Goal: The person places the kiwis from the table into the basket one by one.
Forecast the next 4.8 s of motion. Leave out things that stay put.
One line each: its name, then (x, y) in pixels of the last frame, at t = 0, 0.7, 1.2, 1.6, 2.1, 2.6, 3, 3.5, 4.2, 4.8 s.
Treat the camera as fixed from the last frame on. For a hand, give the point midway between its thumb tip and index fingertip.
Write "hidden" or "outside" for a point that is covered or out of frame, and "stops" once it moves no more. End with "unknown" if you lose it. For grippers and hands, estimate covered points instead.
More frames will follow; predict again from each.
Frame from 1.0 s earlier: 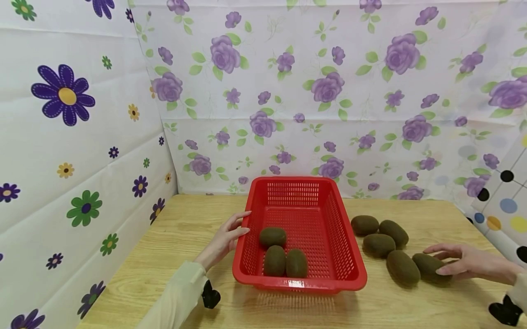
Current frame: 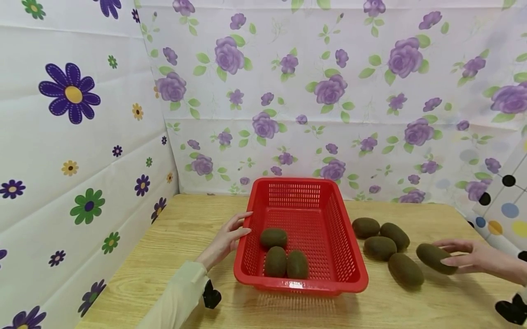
brown kiwi: (436, 259) (412, 231) (385, 211) (359, 204) (327, 202) (304, 207) (294, 212) (282, 216) (278, 221) (275, 223)
right hand: (429, 249) (409, 223) (385, 206) (358, 198) (326, 197) (301, 202) (291, 208) (279, 212) (273, 217) (272, 218)

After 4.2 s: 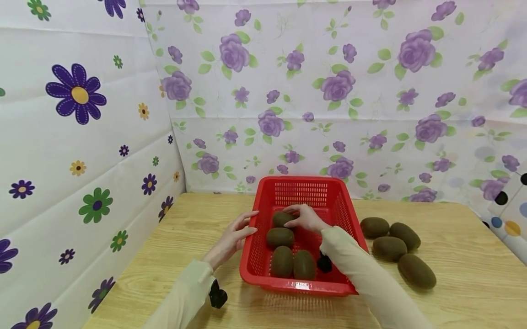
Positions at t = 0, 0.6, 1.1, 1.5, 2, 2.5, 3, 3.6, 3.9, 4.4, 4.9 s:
right hand: (279, 216) (278, 217) (286, 201) (302, 185) (344, 179) (379, 188) (403, 207) (410, 224) (408, 227) (405, 230) (402, 228)

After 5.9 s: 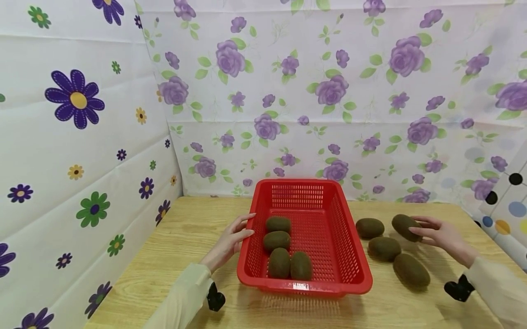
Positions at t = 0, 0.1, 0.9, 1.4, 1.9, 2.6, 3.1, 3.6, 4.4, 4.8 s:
brown kiwi: (407, 228) (406, 224) (379, 203) (353, 193) (324, 190) (293, 200) (289, 203) (288, 208) (283, 212) (283, 213)
right hand: (405, 221) (405, 217) (379, 196) (353, 188) (322, 185) (290, 196) (285, 200) (284, 205) (281, 209) (284, 202)

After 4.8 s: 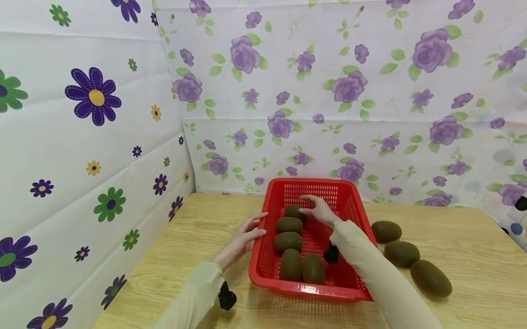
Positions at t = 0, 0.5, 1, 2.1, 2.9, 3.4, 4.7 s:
brown kiwi: (401, 254) (401, 254) (401, 254) (401, 254) (405, 256) (405, 255) (405, 226)
right hand: (296, 202) (302, 191) (328, 187) (401, 225) (401, 238) (399, 242) (402, 216)

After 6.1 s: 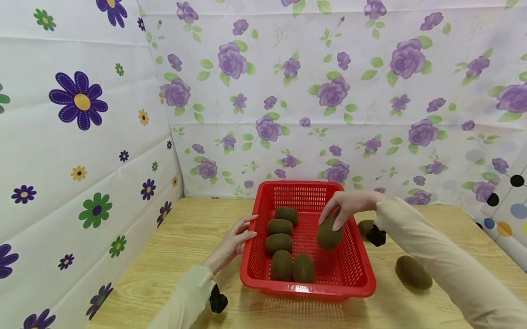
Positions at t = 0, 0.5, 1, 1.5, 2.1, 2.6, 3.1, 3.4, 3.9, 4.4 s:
brown kiwi: (330, 233) (324, 255) (325, 268) (329, 274) (333, 271) stops
right hand: (321, 223) (314, 244) (315, 255) (317, 262) (313, 249) (321, 224) (355, 217) (377, 223) (405, 241) (408, 253)

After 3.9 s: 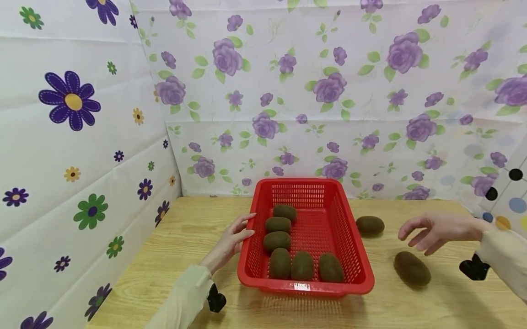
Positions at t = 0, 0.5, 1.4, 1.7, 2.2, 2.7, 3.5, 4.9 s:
brown kiwi: (413, 269) (413, 269) (412, 270) (409, 261) (395, 232) (382, 218) (340, 203) (299, 232)
right hand: (402, 238) (406, 249) (402, 257) (400, 250) (389, 222) (378, 209) (336, 195) (294, 224)

